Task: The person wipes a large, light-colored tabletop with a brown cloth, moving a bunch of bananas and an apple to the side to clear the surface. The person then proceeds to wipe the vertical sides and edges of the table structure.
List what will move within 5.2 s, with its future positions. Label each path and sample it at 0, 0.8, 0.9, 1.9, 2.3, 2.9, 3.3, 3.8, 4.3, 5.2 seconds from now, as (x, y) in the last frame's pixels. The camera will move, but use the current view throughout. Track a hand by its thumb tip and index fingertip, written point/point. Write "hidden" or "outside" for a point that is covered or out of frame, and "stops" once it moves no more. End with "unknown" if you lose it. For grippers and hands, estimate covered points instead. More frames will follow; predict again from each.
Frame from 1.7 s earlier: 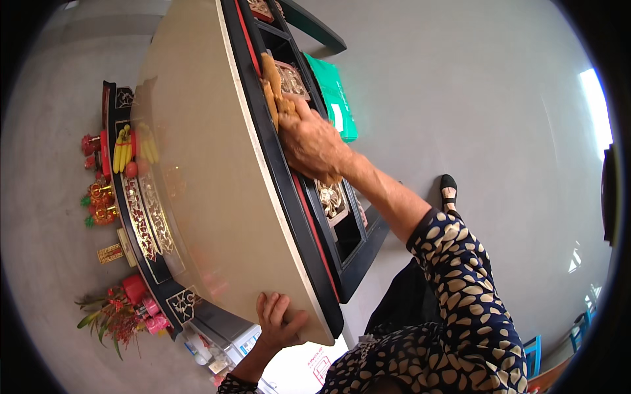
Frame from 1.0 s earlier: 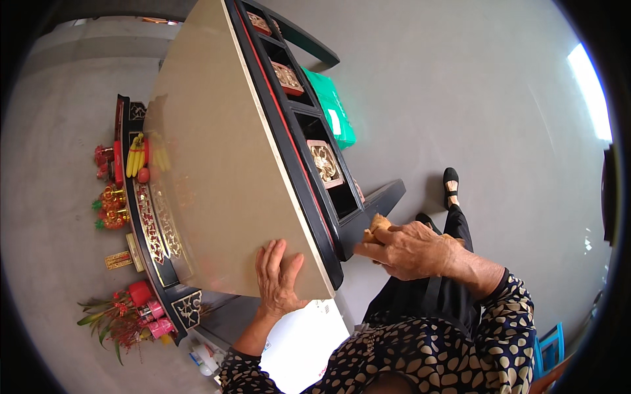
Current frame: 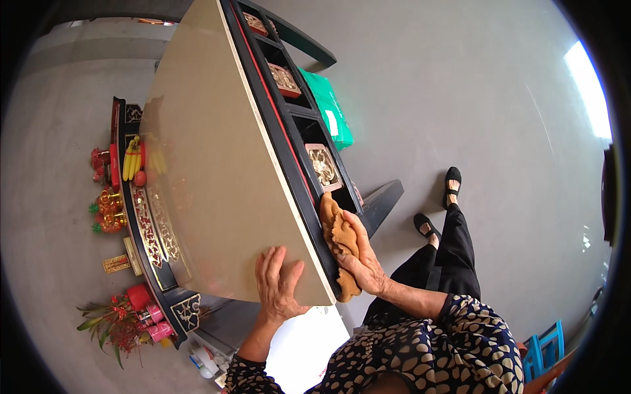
brown cloth: (339, 241) (346, 174) (343, 164) (375, 206) (355, 194) (288, 146) (276, 106) (270, 102) (275, 98) (263, 73)
left hand: (328, 296)/(300, 261) (319, 297)/(305, 280) (318, 298)/(305, 283) (320, 305)/(306, 295) (320, 306)/(306, 295) (320, 290)/(287, 238) (283, 140)/(237, 125) (279, 138)/(249, 124) (286, 142)/(248, 126) (308, 163)/(257, 140)
right hand: (340, 256)/(344, 213) (355, 162)/(355, 143) (350, 153)/(351, 131) (372, 214)/(356, 195) (347, 207)/(343, 180) (293, 177)/(287, 137) (267, 95)/(271, 84) (271, 124)/(265, 82) (279, 109)/(268, 76) (261, 90)/(254, 65)

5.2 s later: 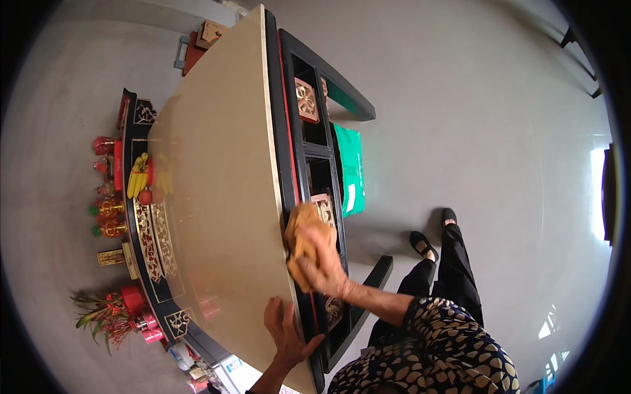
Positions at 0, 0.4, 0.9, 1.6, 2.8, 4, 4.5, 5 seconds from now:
brown cloth: (307, 239) (305, 196) (290, 97) (295, 162) (337, 134) (352, 173) (332, 166) (344, 189)
left hand: (325, 335)/(289, 305) (305, 262)/(261, 229) (316, 254)/(270, 222) (314, 249)/(267, 215) (317, 251)/(271, 220) (311, 247)/(275, 213) (312, 244)/(275, 209) (313, 240)/(278, 205)
right hand: (301, 257)/(299, 228) (305, 208)/(302, 174) (287, 104)/(285, 71) (300, 175)/(294, 139) (350, 145)/(334, 137) (328, 185)/(319, 182) (343, 179)/(328, 174) (354, 205)/(339, 187)

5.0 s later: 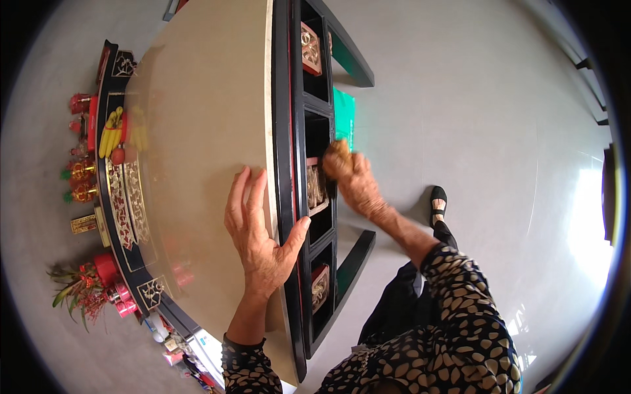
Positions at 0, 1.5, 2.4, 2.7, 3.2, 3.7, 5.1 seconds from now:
brown cloth: (337, 159) (326, 48) (358, 150) (314, 99) (315, 95) (330, 109) (329, 111)
left hand: (304, 218)/(262, 172) (291, 244)/(251, 207) (293, 239)/(255, 209) (289, 238)/(257, 201) (292, 235)/(259, 205) (286, 236)/(255, 202) (292, 235)/(251, 197)
right hand: (347, 177)/(332, 156) (329, 68)/(312, 45) (354, 151)/(336, 145) (331, 114)/(306, 108) (333, 118)/(309, 100) (330, 116)/(310, 113) (328, 110)/(338, 91)

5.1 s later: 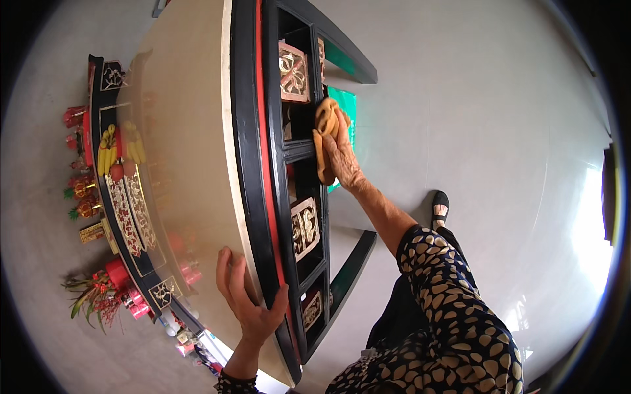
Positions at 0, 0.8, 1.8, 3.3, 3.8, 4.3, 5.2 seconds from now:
brown cloth: (326, 133) (343, 156) (353, 274) (376, 266) (361, 264) (330, 277) (328, 196)
left hand: (282, 284)/(241, 258) (279, 277)/(241, 249) (278, 268)/(241, 247) (281, 265)/(244, 245) (279, 267)/(243, 248) (281, 267)/(243, 246) (280, 272)/(241, 247)
right hand: (324, 134)/(337, 108) (306, 183)/(300, 170) (345, 263)/(335, 246) (361, 277)/(349, 272) (358, 256)/(350, 243) (327, 280)/(337, 257) (328, 196)/(336, 171)

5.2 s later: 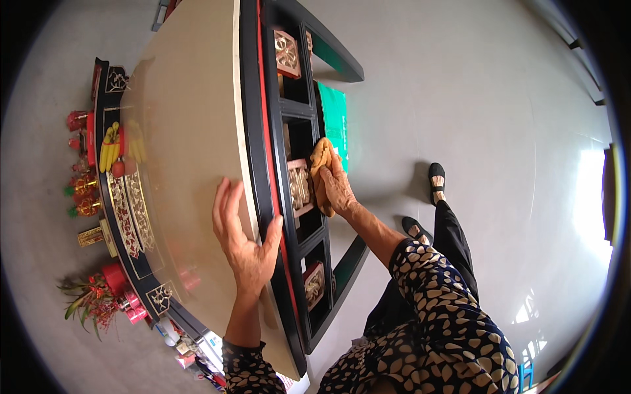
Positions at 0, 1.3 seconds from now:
brown cloth: (321, 169) (311, 86)
left hand: (276, 217)/(238, 184) (274, 238)/(236, 209)
right hand: (322, 168)/(327, 146) (308, 106)/(295, 92)

